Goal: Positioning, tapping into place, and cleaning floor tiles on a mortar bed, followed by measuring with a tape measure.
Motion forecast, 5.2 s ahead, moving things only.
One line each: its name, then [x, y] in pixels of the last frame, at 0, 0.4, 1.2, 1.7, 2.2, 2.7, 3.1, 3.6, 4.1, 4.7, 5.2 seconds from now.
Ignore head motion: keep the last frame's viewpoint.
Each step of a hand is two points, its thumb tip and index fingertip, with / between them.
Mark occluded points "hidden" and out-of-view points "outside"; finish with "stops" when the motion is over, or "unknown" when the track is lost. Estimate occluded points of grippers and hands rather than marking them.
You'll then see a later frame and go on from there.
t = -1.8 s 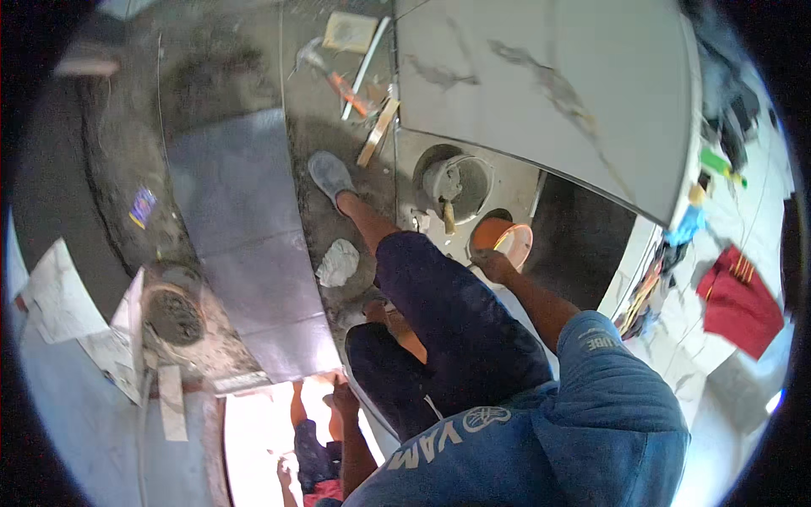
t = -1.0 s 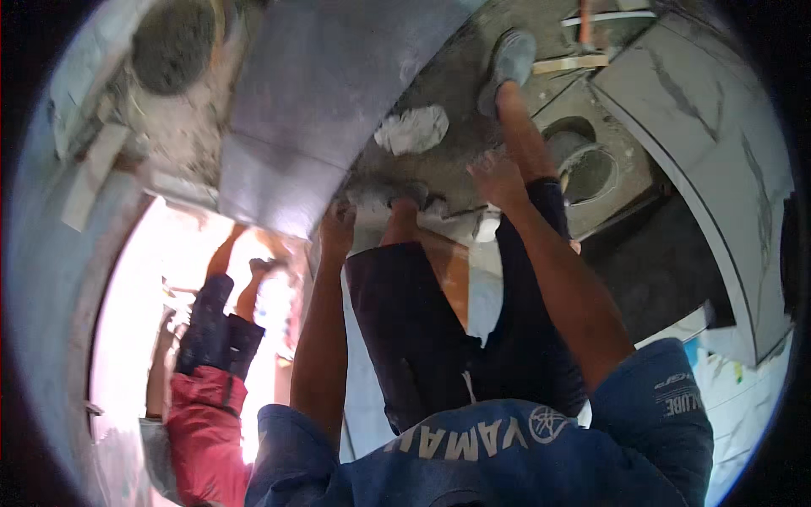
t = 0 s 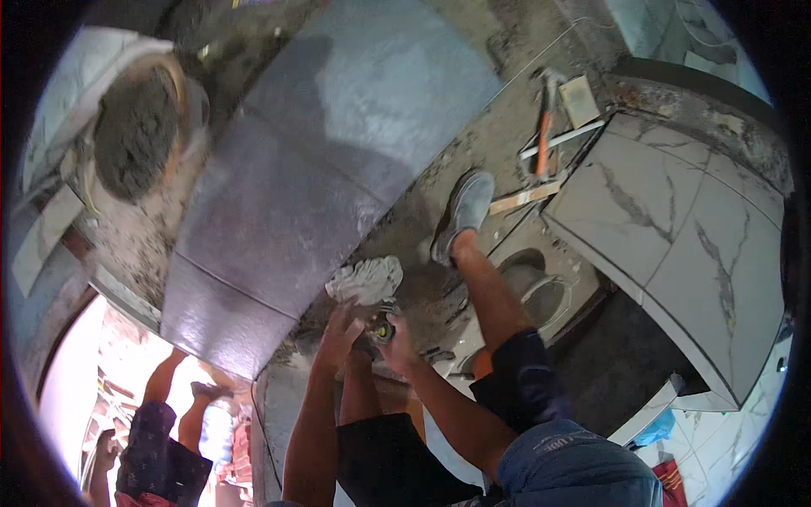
tape measure with yellow blade: [381, 330] [417, 187] [423, 144] [432, 141] [445, 143] [414, 147] [424, 144] [412, 161] [412, 163] [414, 157] [416, 156]
left hand: [362, 321]/[354, 300] [432, 188]/[419, 177] [406, 161]/[397, 167] [420, 154]/[410, 159] [442, 146]/[429, 152] [408, 154]/[395, 160] [417, 152]/[403, 157] [424, 151]/[412, 158] [422, 156]/[410, 161] [424, 151]/[413, 157] [426, 150]/[414, 156]
right hand: [380, 320]/[378, 316] [426, 197]/[425, 197] [535, 44]/[534, 48] [533, 45]/[529, 50] [535, 51]/[537, 53] [511, 47]/[507, 52] [521, 46]/[517, 53] [542, 84]/[535, 101] [478, 260]/[469, 268] [464, 258]/[447, 267] [457, 266]/[445, 272]

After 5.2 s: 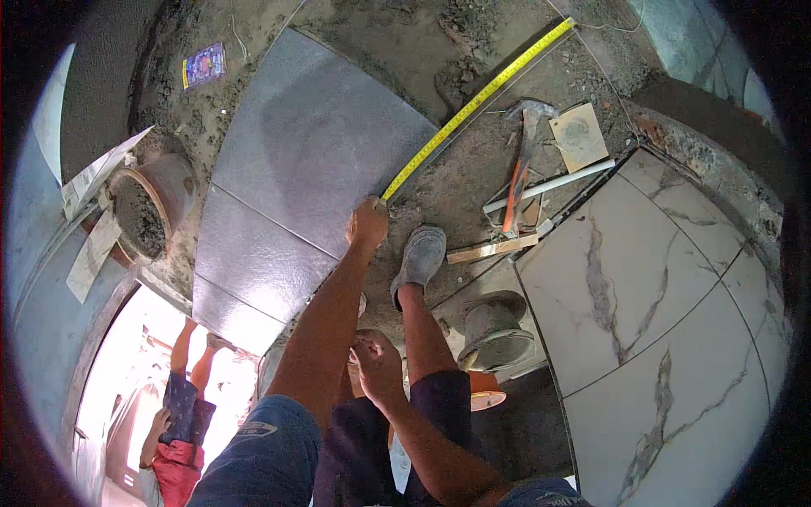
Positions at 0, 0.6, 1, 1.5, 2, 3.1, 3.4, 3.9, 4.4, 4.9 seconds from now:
tape measure with yellow blade: [378, 204] [380, 204] [381, 206] [374, 209] [377, 207] [375, 211] [369, 212] [375, 211] [274, 161] [244, 139]
left hand: [382, 202]/[376, 203] [386, 203]/[380, 202] [385, 204]/[379, 207] [379, 206]/[372, 206] [382, 205]/[375, 205] [379, 209]/[372, 211] [373, 211]/[365, 211] [375, 213]/[368, 215] [278, 154]/[277, 158] [250, 137]/[247, 144]
right hand: [350, 342]/[350, 339] [359, 340]/[363, 335] [492, 125]/[491, 140] [477, 105]/[477, 108] [479, 95]/[486, 102] [473, 95]/[468, 101] [465, 95]/[462, 108] [470, 93]/[465, 103] [349, 11]/[351, 23] [330, 2]/[332, 11]

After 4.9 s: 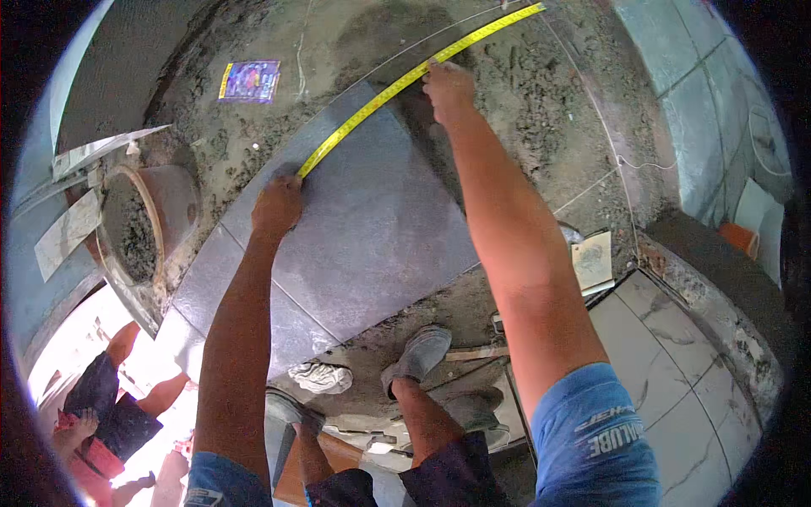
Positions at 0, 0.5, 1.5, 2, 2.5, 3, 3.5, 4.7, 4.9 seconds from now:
tape measure with yellow blade: [290, 179] [304, 162] [304, 163] [303, 223] [302, 260] [313, 180] [309, 180] [311, 177] [310, 171]
left hand: [298, 180]/[290, 183] [313, 165]/[303, 173] [310, 158]/[303, 164] [308, 218]/[310, 224] [314, 253]/[314, 262] [314, 207]/[310, 221] [309, 200]/[302, 212] [313, 200]/[308, 209] [311, 193]/[307, 203]
right hand: [425, 61]/[420, 70] [446, 60]/[450, 66] [474, 212]/[477, 231] [543, 378]/[536, 377] [508, 156]/[502, 168] [500, 57]/[492, 68] [484, 61]/[477, 72] [484, 60]/[481, 70] [485, 54]/[481, 65]

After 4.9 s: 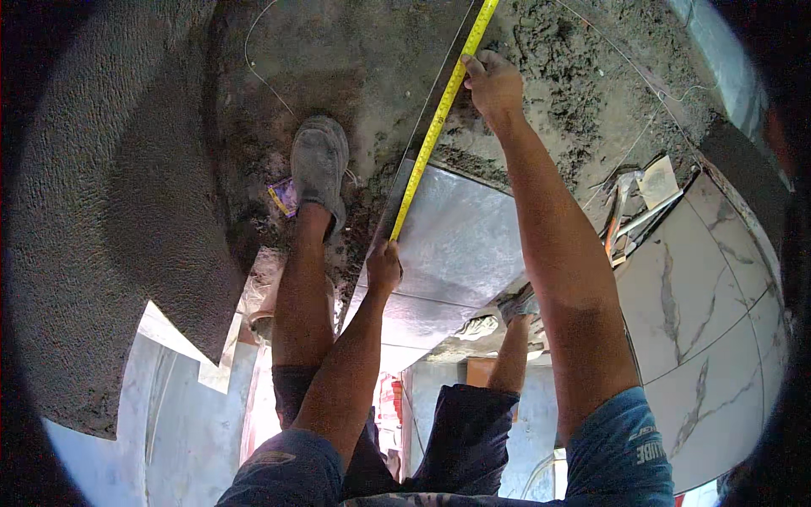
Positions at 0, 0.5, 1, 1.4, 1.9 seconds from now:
tape measure with yellow blade: [390, 248] [378, 248] [377, 246] [378, 249] [391, 278]
left hand: [393, 241]/[393, 245] [386, 239]/[385, 246] [380, 239]/[379, 243] [382, 239]/[381, 243] [382, 264]/[384, 264]
right hand: [461, 55]/[463, 65] [460, 55]/[463, 65] [454, 51]/[456, 58] [451, 53]/[458, 61] [473, 102]/[478, 110]

